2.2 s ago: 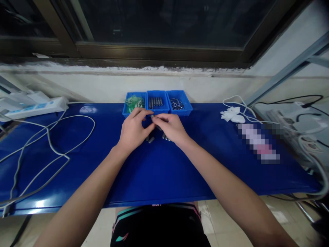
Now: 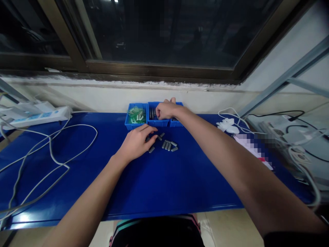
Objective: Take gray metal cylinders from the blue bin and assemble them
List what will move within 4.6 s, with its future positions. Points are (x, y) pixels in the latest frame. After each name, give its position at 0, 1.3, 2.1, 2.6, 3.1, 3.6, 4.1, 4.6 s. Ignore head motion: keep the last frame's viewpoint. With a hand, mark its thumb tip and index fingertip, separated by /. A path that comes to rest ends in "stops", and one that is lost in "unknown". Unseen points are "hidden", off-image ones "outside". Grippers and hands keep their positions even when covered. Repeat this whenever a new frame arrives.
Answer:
left hand: (156, 135)/(158, 133) (156, 139)/(158, 134) (151, 140)/(152, 135) (147, 140)/(149, 139) (148, 138)/(149, 137) (156, 136)/(155, 133) (153, 132)/(154, 131) (155, 130)/(153, 136)
right hand: (163, 118)/(159, 119) (164, 108)/(160, 108) (164, 116)/(160, 120) (156, 142)/(153, 140) (157, 138)/(154, 138) (157, 129)/(155, 128) (154, 132)/(151, 124) (154, 135)/(150, 128)

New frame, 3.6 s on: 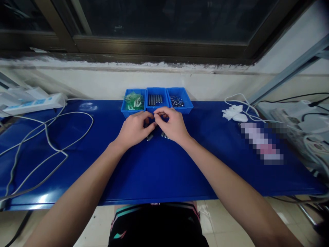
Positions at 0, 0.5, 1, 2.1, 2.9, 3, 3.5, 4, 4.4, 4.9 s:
gray metal cylinder: (150, 137) (150, 137) (150, 137) (150, 137) (150, 137) (150, 137) (147, 129) stops
left hand: (154, 123)/(154, 121) (151, 119)/(152, 119) (153, 116)/(151, 123) (147, 123)/(145, 125) (150, 126)/(145, 126) (150, 128)/(147, 126) (149, 133)/(151, 126) (147, 135)/(153, 126) (148, 131)/(151, 126) (150, 128)/(149, 124)
right hand: (156, 115)/(153, 115) (151, 119)/(149, 111) (152, 122)/(148, 114) (160, 107)/(162, 107) (154, 113)/(151, 115) (157, 130)/(157, 123) (149, 138)/(151, 126) (151, 133)/(151, 125) (152, 134)/(152, 125) (152, 131)/(151, 123)

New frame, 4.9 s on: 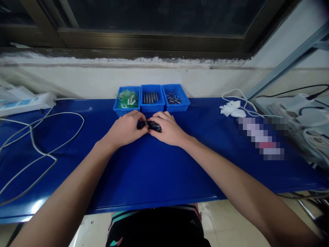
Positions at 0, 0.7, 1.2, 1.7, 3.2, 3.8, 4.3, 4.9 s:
gray metal cylinder: (147, 124) (149, 117) (157, 95) hidden hidden hidden hidden hidden
left hand: (146, 127)/(145, 123) (149, 122)/(149, 113) (143, 114)/(143, 109) (144, 116)/(146, 113) (138, 138)/(144, 127) stops
right hand: (148, 130)/(147, 122) (151, 122)/(149, 116) (159, 101)/(157, 98) (159, 103)/(160, 100) (144, 139)/(144, 131) (143, 135)/(142, 127) (143, 133)/(140, 128) (148, 128)/(145, 129)

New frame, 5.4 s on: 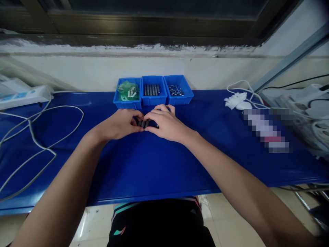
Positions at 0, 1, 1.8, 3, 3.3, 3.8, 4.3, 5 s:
right hand: (146, 127)/(144, 123) (145, 127)/(147, 124) (146, 127)/(147, 124) (146, 125)/(146, 122) (146, 127)/(147, 122) (147, 126)/(148, 122) (147, 124)/(148, 120) (148, 126)/(152, 124)

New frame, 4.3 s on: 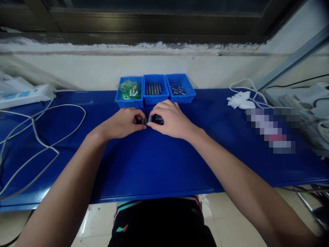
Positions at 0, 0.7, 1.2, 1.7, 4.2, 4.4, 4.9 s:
gray metal cylinder: (150, 119) (151, 121) (151, 122) (152, 123) (161, 89) hidden hidden
right hand: (149, 123)/(150, 119) (149, 125)/(154, 123) (151, 127)/(155, 123) (152, 127)/(155, 121) (165, 96)/(165, 89) (166, 95)/(166, 92) (161, 96)/(166, 92)

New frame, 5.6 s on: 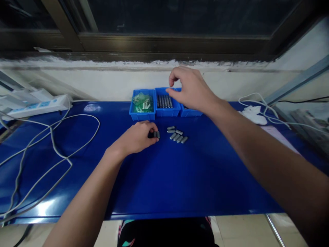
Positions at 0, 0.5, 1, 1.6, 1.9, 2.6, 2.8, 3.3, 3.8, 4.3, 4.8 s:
gray metal cylinder: (158, 134) (163, 136) (164, 125) (166, 126) (166, 126) (169, 123) (168, 123) (168, 124) (170, 125) (171, 125) (169, 128)
gray metal cylinder: (155, 134) (161, 136) (161, 126) (163, 126) (163, 126) (165, 124) (165, 124) (165, 126) stops
left hand: (156, 139)/(157, 135) (161, 140)/(161, 136) (163, 130)/(162, 124) (166, 128)/(166, 123) (168, 129)/(168, 122) (169, 129)/(166, 119) (168, 128)/(167, 120) (169, 130)/(168, 122) (170, 131)/(169, 123) (171, 133)/(170, 124) (172, 132)/(170, 124)
right hand: (166, 89)/(165, 90) (165, 127)/(165, 127) (163, 128)/(164, 132) (162, 125)/(162, 132) (162, 125)/(161, 132) (163, 124)/(161, 128) (163, 123)/(160, 128) (162, 126)/(164, 134) (162, 129)/(167, 135) (162, 132)/(171, 136) (166, 125)/(165, 133)

